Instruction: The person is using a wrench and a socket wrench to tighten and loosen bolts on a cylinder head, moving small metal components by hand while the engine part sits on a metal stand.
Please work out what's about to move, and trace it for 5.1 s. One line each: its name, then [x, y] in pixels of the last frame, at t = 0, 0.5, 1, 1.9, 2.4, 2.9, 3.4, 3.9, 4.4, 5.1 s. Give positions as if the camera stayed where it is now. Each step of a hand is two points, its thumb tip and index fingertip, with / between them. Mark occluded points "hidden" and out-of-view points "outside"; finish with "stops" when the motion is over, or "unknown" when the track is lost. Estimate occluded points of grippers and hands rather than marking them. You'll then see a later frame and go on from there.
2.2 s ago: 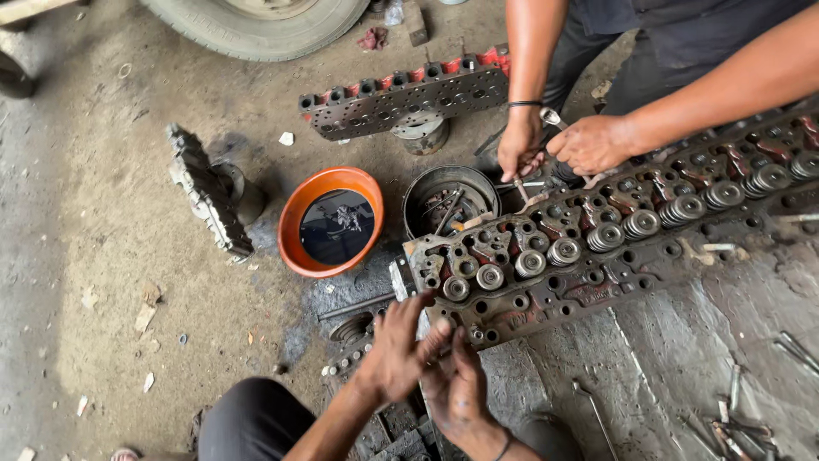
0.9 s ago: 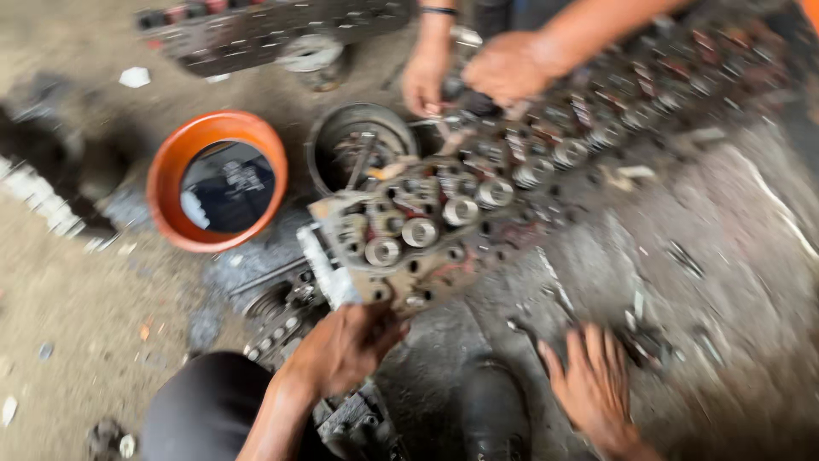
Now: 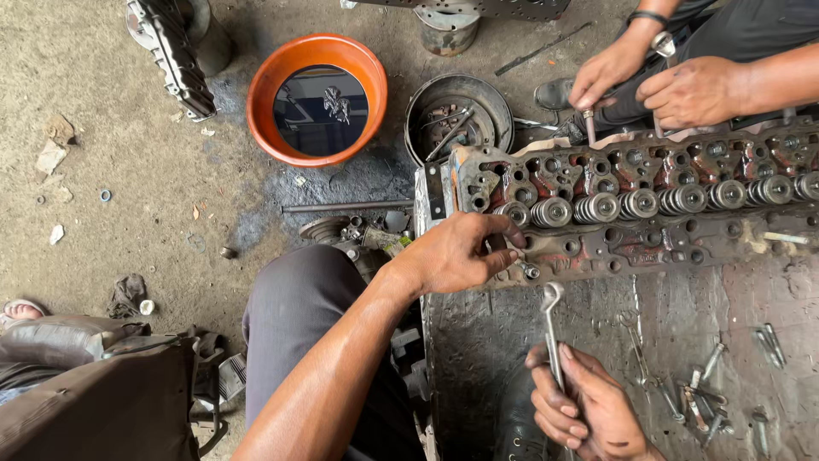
long steel ring wrench: [555, 359] [564, 370] [530, 358] [488, 343] [485, 344] [501, 357] [557, 332] [587, 320] [580, 303] [502, 233]
left hand: [512, 261]/[517, 246] [564, 295]/[571, 280] [540, 261]/[538, 258] [550, 270]/[538, 261] [547, 265]/[550, 250] [523, 276]/[508, 284] [527, 358]/[560, 349] [518, 298]/[500, 282] [511, 276]/[510, 249] [518, 345]/[516, 303]
right hand: [566, 348]/[532, 363] [583, 339]/[564, 384] [551, 324]/[519, 349] [526, 309]/[473, 305] [528, 315]/[482, 316] [502, 326]/[497, 328] [534, 350]/[542, 336] [615, 356]/[611, 330] [731, 301]/[674, 297] [347, 172]/[373, 167]

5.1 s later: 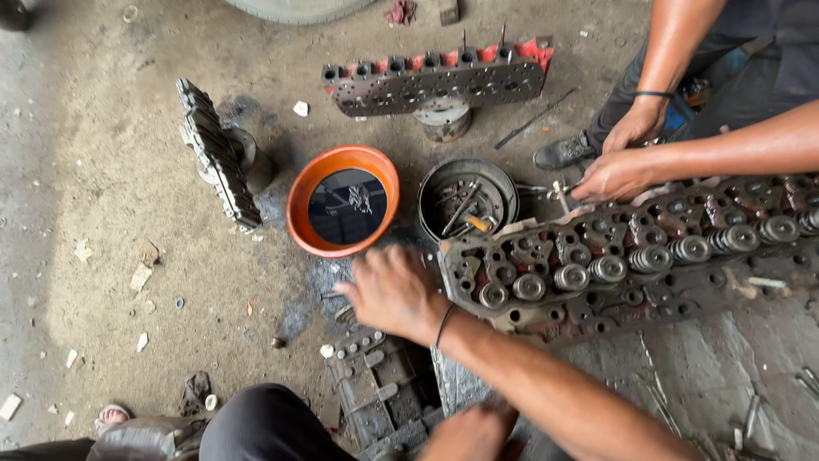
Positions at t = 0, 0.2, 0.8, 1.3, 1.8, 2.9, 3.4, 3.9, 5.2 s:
long steel ring wrench: [481, 331] [449, 312] [459, 380] [464, 415] [442, 430] [574, 414] [600, 371] hidden [412, 405]
left hand: [516, 440]/[515, 393] [385, 322]/[371, 278] [423, 338]/[422, 316] [383, 344]/[383, 327] [479, 329]/[464, 250] [500, 326]/[479, 240] [501, 334]/[481, 244] [498, 330]/[484, 246] [491, 335]/[499, 239]
right hand: [339, 288]/[364, 277] [336, 302]/[350, 289] [324, 300]/[353, 314] [602, 176]/[581, 183] [577, 174]/[568, 176] [594, 359]/[589, 346] [744, 304]/[713, 311] [303, 371]/[320, 360] [542, 203]/[522, 213]

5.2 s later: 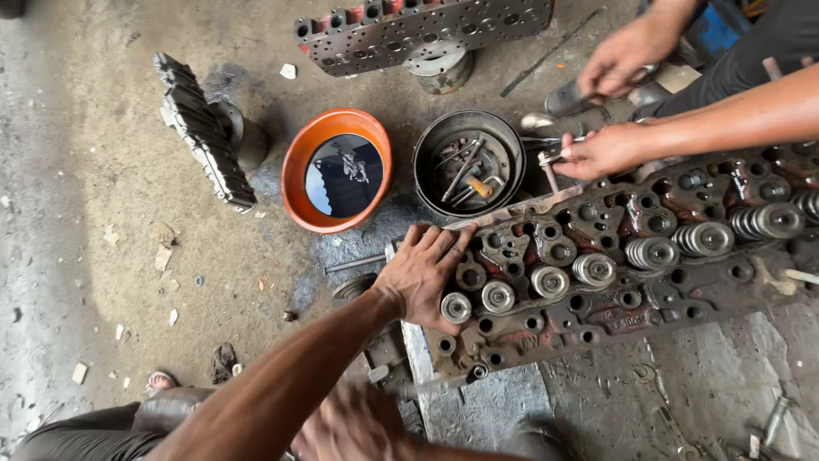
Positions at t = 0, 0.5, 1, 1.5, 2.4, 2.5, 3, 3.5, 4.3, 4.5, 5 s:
long steel ring wrench: [399, 391] [557, 413] [575, 411] [522, 398] [405, 368] [402, 374] [548, 410] [558, 428] [391, 369] [396, 358] [402, 377]
left hand: [461, 332]/[466, 221] [465, 334]/[468, 219] [470, 341]/[467, 225] [461, 344]/[467, 232] [464, 335]/[457, 220] [467, 336]/[457, 216] [456, 329]/[455, 219] [461, 338]/[460, 221] [422, 310]/[435, 228] [409, 282]/[396, 187] [451, 334]/[457, 218]
right hand: [537, 157]/[514, 170] [604, 265]/[577, 248] [737, 391]/[711, 369] [241, 384]/[246, 362] [285, 409]/[292, 354] [288, 421]/[292, 364] [665, 459]/[645, 407] [704, 431]/[680, 393] [293, 391]/[291, 344] [296, 387]/[306, 341] [290, 418]/[285, 360]

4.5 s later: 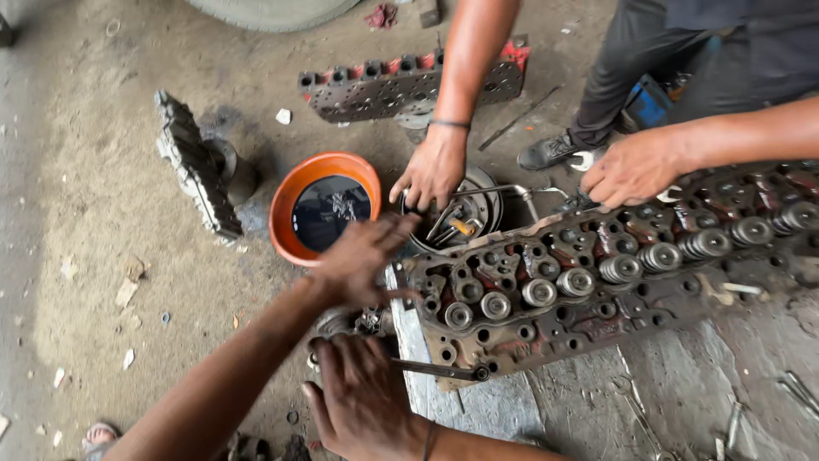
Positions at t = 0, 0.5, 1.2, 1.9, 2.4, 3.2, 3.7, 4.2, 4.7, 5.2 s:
long steel ring wrench: [403, 365] [404, 389] [542, 433] [470, 398] [407, 367] [518, 433] [552, 443] [480, 405] [402, 364] [410, 396]
left hand: [414, 300]/[408, 216] [449, 351]/[456, 248] [460, 350]/[459, 244] [470, 352]/[473, 258] [346, 308]/[321, 242] [460, 337]/[467, 242] [473, 343]/[473, 246] [488, 345]/[480, 251] [304, 293]/[274, 279] [469, 330]/[459, 245]
right hand: [309, 388]/[322, 345] [298, 420]/[297, 365] [583, 124]/[565, 126] [295, 352]/[287, 306] [311, 397]/[315, 352] outside [686, 460]/[679, 448] [309, 327]/[306, 323] [310, 374]/[316, 353] [308, 451]/[310, 420]

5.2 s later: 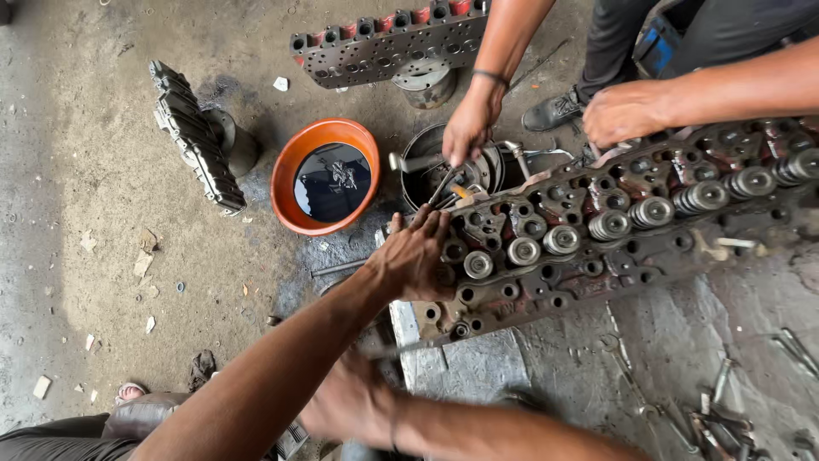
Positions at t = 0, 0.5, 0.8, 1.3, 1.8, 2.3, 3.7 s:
long steel ring wrench: [390, 352] [527, 386] [548, 404] [483, 376] [395, 339] [537, 387] [561, 344]
left hand: [449, 290]/[440, 207] [450, 296]/[434, 210] [457, 292]/[436, 207] [469, 275]/[439, 207] [350, 257]/[325, 205] [465, 291]/[443, 209] [462, 291]/[440, 212]
right hand: [291, 403]/[294, 375] [618, 397]/[612, 376] [656, 400]/[628, 382] [268, 295]/[292, 283] [303, 388]/[306, 363] [638, 117]/[625, 112] [683, 305]/[674, 302]

